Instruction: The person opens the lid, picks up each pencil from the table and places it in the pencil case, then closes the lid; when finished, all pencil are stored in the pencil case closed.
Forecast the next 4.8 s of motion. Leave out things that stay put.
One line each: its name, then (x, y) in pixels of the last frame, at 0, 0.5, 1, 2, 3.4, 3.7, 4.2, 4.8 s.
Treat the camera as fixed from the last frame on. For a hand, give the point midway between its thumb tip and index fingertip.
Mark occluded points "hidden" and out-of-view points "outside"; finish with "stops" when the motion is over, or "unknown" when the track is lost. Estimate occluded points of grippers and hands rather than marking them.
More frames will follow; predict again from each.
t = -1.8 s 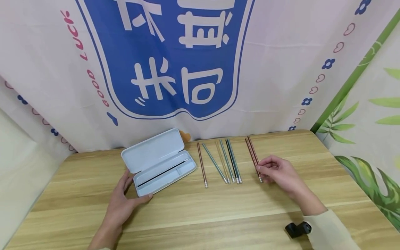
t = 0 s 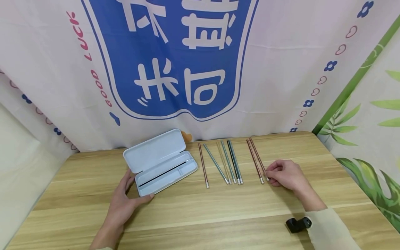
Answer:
red striped pencil: (259, 159) (262, 161) (261, 162) (265, 158) (257, 149) (250, 146) (232, 145) (203, 148)
right hand: (260, 173) (264, 176) (264, 178) (267, 173) (262, 167) (257, 165) (243, 162) (218, 159)

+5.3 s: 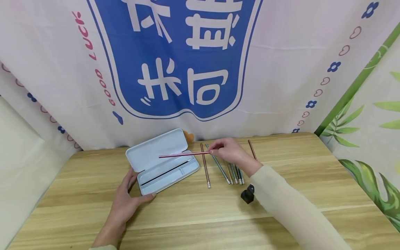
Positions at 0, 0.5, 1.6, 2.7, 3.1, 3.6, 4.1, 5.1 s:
red striped pencil: (186, 154) (171, 159) (163, 171) stops
right hand: (204, 152) (189, 151) (179, 159) (179, 160) (181, 154) (211, 140) (240, 154) (253, 168)

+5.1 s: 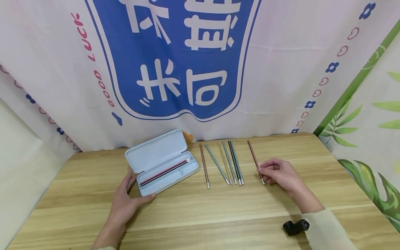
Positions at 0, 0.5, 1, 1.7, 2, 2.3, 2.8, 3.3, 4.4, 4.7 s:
red striped pencil: (256, 162) (256, 162) (258, 163) (257, 164) (256, 164) (256, 163) (260, 152) (264, 143) (200, 154) (186, 158)
right hand: (253, 168) (254, 174) (256, 177) (257, 179) (257, 179) (258, 178) (262, 169) (264, 161) (219, 152) (204, 150)

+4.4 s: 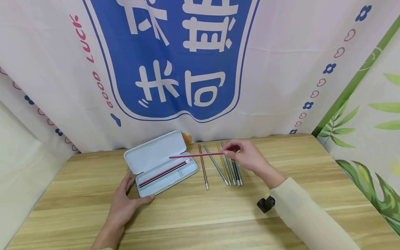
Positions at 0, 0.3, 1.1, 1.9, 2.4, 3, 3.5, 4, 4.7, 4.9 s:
red striped pencil: (198, 155) (185, 159) (165, 166) (162, 171) stops
right hand: (218, 152) (203, 150) (181, 153) (176, 158) (176, 159) (176, 159) (181, 154) (206, 143) (234, 159) (235, 163)

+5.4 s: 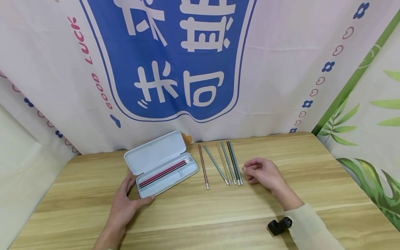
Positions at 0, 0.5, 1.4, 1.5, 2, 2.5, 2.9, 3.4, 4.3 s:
teal striped pencil: (236, 162) (236, 162) (238, 163) (240, 163) (246, 162) (249, 163) (250, 161) (251, 160) (251, 148)
right hand: (238, 168) (235, 172) (238, 173) (240, 174) (248, 174) (249, 176) (250, 172) (252, 170) (255, 160)

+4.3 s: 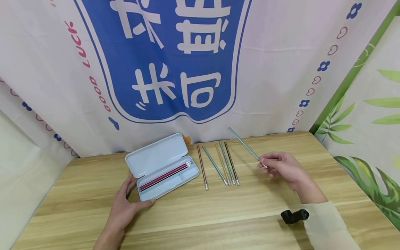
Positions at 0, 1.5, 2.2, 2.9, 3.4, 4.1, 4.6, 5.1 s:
teal striped pencil: (248, 147) (173, 162) (164, 172) stops
right hand: (253, 159) (189, 155) (177, 159) (178, 160) (178, 160) (179, 160) (183, 152) (214, 144)

